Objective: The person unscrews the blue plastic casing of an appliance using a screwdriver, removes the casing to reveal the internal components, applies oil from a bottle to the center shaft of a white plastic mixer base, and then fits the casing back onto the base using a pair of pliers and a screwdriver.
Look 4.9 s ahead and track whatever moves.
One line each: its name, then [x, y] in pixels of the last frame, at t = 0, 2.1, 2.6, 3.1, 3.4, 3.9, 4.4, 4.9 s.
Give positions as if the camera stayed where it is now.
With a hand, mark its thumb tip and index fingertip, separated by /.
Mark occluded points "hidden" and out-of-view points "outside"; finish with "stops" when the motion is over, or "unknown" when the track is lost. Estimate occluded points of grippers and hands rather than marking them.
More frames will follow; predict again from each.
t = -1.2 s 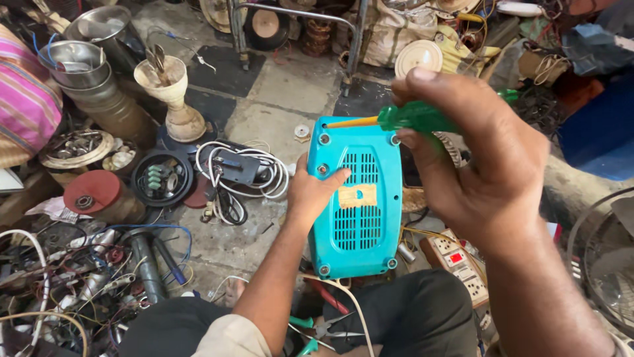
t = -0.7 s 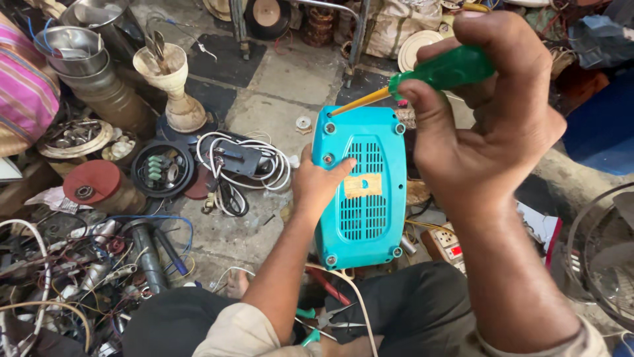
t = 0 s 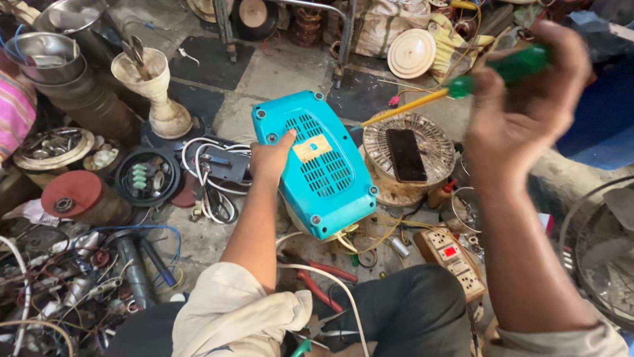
white mixer base with blue bottom casing: [315, 167] [295, 155] [292, 154] [290, 154] [291, 162] [297, 164] [304, 155] [306, 165]
green-handled screwdriver with yellow shaft: [451, 90] hidden hidden hidden [431, 65] [414, 192] [403, 269] [407, 269]
left hand: [295, 134]/[263, 148] [266, 174]/[266, 141] [272, 173]/[262, 141] [289, 177]/[253, 143] [281, 177]/[238, 153] [313, 219]/[310, 203] [283, 176]/[264, 169] [277, 171]/[275, 160]

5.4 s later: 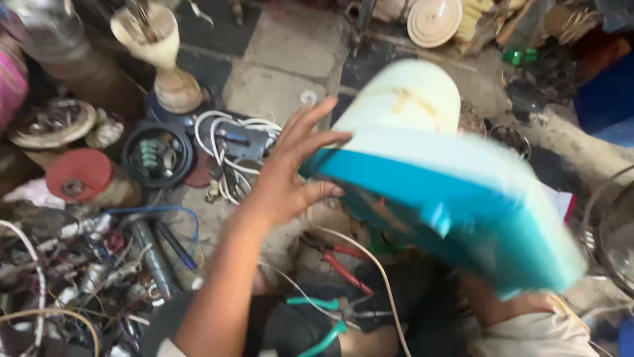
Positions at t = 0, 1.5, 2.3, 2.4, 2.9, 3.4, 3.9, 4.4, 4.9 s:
white mixer base with blue bottom casing: [436, 178] [331, 191] [334, 192] [332, 198] [332, 198] [344, 192] [344, 192] [334, 170] [324, 172]
oil bottle with red nozzle: [459, 185] [459, 185] [459, 185] [459, 185] [459, 185] [485, 178] [421, 204] [417, 166] [407, 149]
left hand: [337, 196]/[337, 128] [360, 148]/[353, 144] [348, 145]/[344, 146] [349, 142]/[342, 144] [350, 146]/[347, 148] [380, 141]/[364, 150] [441, 223]/[422, 195] [365, 183]/[323, 133] [362, 186]/[309, 138]
right hand: [487, 147]/[436, 126] [350, 279]/[354, 254] [361, 277]/[359, 273] [360, 278]/[359, 274] [474, 188]/[488, 181] [504, 168]/[508, 168] [451, 198]/[441, 183] [452, 153]/[415, 153] [412, 134]/[414, 129]

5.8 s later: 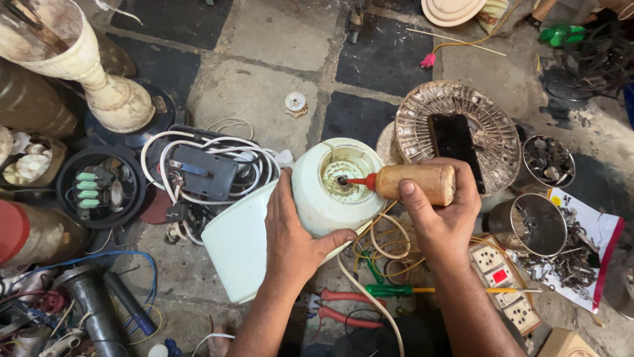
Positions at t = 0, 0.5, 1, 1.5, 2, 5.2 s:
oil bottle with red nozzle: [413, 183] [413, 185] [414, 185] [402, 190] [449, 178] [484, 194]
left hand: [356, 238]/[281, 171] [354, 237]/[282, 171] [354, 237]/[281, 172] [354, 237]/[282, 172] [355, 242]/[283, 176] outside
right hand: [405, 182]/[426, 167] [404, 182]/[427, 168] [407, 183]/[428, 168] [387, 194]/[415, 173] [480, 188]/[465, 173] outside/[515, 336]

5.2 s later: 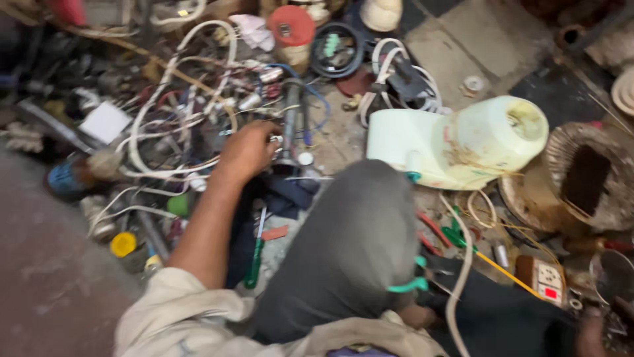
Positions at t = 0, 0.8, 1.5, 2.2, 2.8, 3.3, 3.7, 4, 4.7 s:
red-handled pliers: [431, 234] [431, 234] [431, 234] [426, 229] [422, 232] [484, 265] [512, 273] [491, 269] [578, 295]
teal-handled cutting pliers: [414, 276] [437, 288] [453, 258] [404, 252] stops
small white plastic coupler: hidden hidden [460, 127] [556, 142] [544, 146] [548, 148] [557, 140] [528, 150] [438, 245]
left hand: [277, 144]/[278, 131] [300, 220]/[302, 215] [452, 127]/[471, 115] [555, 143]/[559, 136] [534, 150]/[550, 142] [535, 156]/[547, 143] [561, 153]/[559, 134] [539, 113]/[547, 119] [430, 247]/[437, 230]
right hand: [551, 315]/[601, 302] [447, 298]/[455, 265] [445, 277]/[466, 264] [428, 236]/[438, 225] [423, 240]/[434, 231] [500, 254]/[467, 237] [512, 263]/[492, 269] [495, 256]/[475, 258] [582, 276]/[567, 264]

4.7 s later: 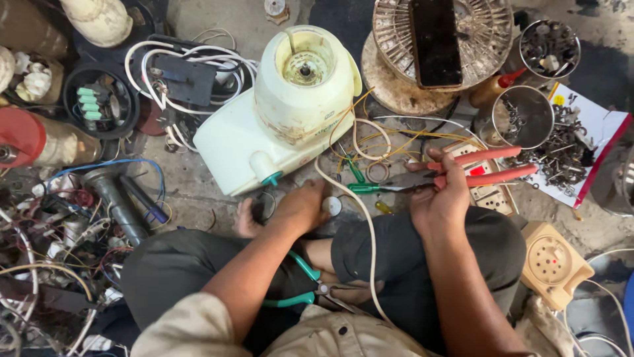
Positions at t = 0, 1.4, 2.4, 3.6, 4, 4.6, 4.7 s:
red-handled pliers: [461, 172] [388, 170] [387, 167] [386, 164] [411, 150] [420, 111] [422, 102]
small white plastic coupler: [331, 206] [349, 169] [308, 43] [318, 53] [312, 75] [316, 80] [315, 79]
left hand: [325, 216]/[322, 192] [330, 165]/[345, 161] [316, 68]/[311, 26] [315, 69]/[320, 48] [311, 95]/[308, 72] [316, 100]/[308, 75] [317, 100]/[305, 79]
right hand: [451, 155]/[433, 150] [358, 175]/[354, 164] [374, 165]/[367, 162] [377, 158]/[364, 166] [365, 115]/[354, 119] [342, 92]/[339, 93] [345, 98]/[343, 97]

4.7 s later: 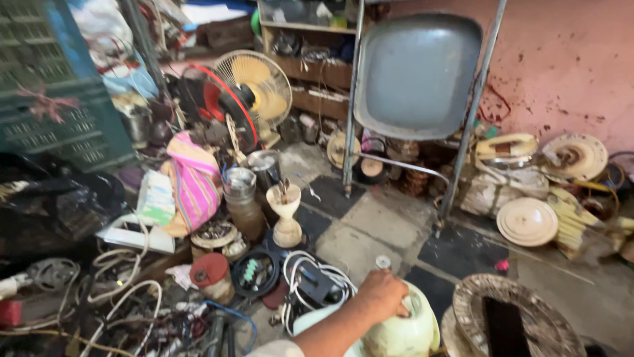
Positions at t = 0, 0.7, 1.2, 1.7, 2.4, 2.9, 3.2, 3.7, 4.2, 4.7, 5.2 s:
red-handled pliers: [494, 353] [504, 287] [455, 248] [434, 256] outside outside outside outside [525, 324] [457, 245] [449, 254]
small white plastic coupler: [407, 302] [411, 288] [410, 286] [405, 287] [404, 253] [398, 262] [408, 274] [413, 284] [409, 285] [411, 290] [411, 291]
left hand: [405, 318]/[399, 300] [409, 302]/[411, 281] [409, 300]/[411, 277] [401, 304]/[406, 282] [403, 264]/[406, 258] [386, 260]/[400, 260] [414, 286]/[407, 269] [412, 297]/[412, 280] [411, 301]/[412, 279] [409, 300]/[409, 280] [407, 297]/[406, 280]
right hand: [428, 325]/[426, 325] [466, 288]/[489, 276] [421, 262]/[441, 249] [410, 271]/[428, 259] outside/[530, 356] outside outside outside [477, 321]/[499, 309] [419, 262]/[439, 248] [419, 265]/[436, 256]

